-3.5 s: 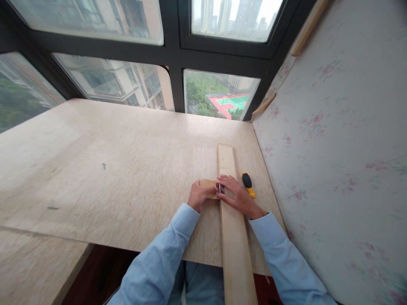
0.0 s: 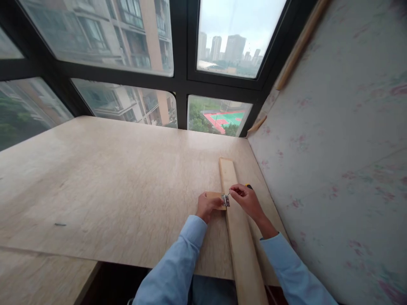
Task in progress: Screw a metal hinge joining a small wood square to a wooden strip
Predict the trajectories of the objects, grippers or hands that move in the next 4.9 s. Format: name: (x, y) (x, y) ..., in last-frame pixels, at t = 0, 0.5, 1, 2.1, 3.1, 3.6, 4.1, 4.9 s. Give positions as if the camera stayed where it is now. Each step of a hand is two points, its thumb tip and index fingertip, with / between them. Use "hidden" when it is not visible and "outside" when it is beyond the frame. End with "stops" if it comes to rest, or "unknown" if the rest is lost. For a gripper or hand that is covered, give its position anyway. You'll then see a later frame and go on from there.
right hand: (231, 190)/(231, 192) (225, 194)/(224, 194) (226, 195)/(224, 196) (225, 196)/(222, 195) (226, 194)/(220, 196) (226, 194)/(221, 195) (225, 195)/(221, 197) (256, 217)/(252, 211)

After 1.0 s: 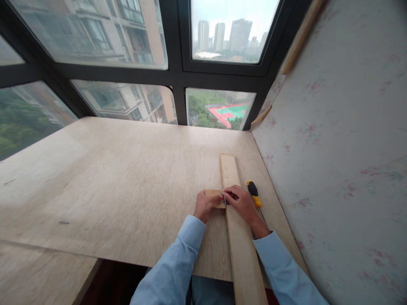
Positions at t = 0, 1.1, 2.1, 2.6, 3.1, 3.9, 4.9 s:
right hand: (225, 193)/(223, 194) (224, 194)/(221, 193) (225, 192)/(220, 194) (225, 192)/(220, 193) (224, 193)/(220, 195) (256, 217)/(253, 209) (249, 234)/(244, 229)

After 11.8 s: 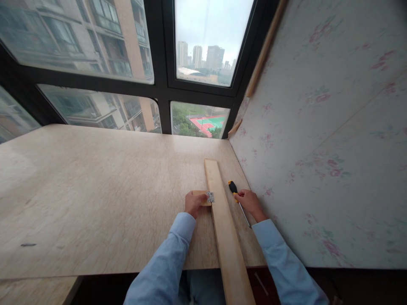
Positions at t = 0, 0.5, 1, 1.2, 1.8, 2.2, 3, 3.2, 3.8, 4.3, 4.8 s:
yellow and black screwdriver: (235, 193) (241, 191) (243, 192) (242, 192) (242, 192) (243, 190) (245, 190) (245, 190) (247, 178) (228, 172) (227, 172)
right hand: (235, 196)/(237, 199) (241, 193)/(241, 196) (244, 193)/(243, 197) (243, 193)/(243, 198) (242, 194)/(241, 196) (244, 192)/(244, 198) (245, 192)/(244, 195) (245, 192)/(244, 195) (246, 182)/(243, 181) (224, 177)/(225, 174) (222, 177)/(224, 174)

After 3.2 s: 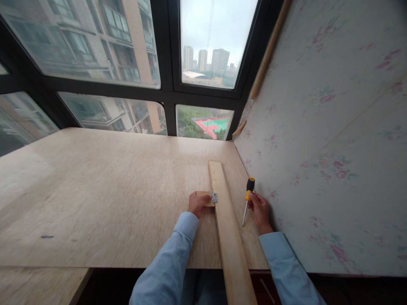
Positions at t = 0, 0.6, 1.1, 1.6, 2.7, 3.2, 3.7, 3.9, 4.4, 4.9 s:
yellow and black screwdriver: (249, 191) (251, 179) (232, 172) (231, 172) (227, 174) (229, 172) (227, 173) (228, 172) (230, 174) (231, 176)
right hand: (249, 193)/(248, 196) (249, 183)/(247, 182) (227, 178)/(229, 175) (226, 178)/(228, 174) (222, 180)/(225, 178) (224, 178)/(226, 173) (219, 179)/(221, 173) (226, 176)/(222, 165) (221, 178)/(230, 170) (225, 183)/(227, 166)

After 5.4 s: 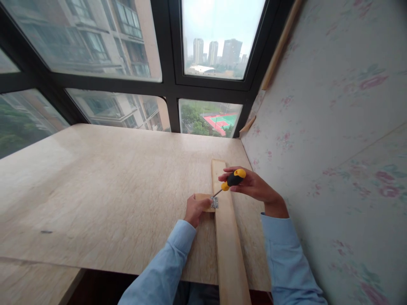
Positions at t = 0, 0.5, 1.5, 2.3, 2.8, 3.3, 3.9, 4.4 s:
yellow and black screwdriver: (232, 180) (234, 178) (226, 175) (221, 176) (224, 177) (228, 178) (224, 177) (223, 178)
right hand: (232, 189)/(225, 172) (234, 186)/(232, 161) (215, 184)/(224, 166) (226, 181)/(221, 162) (215, 183)/(222, 170) (216, 184)/(228, 170) (213, 186)/(223, 170) (221, 183)/(221, 166)

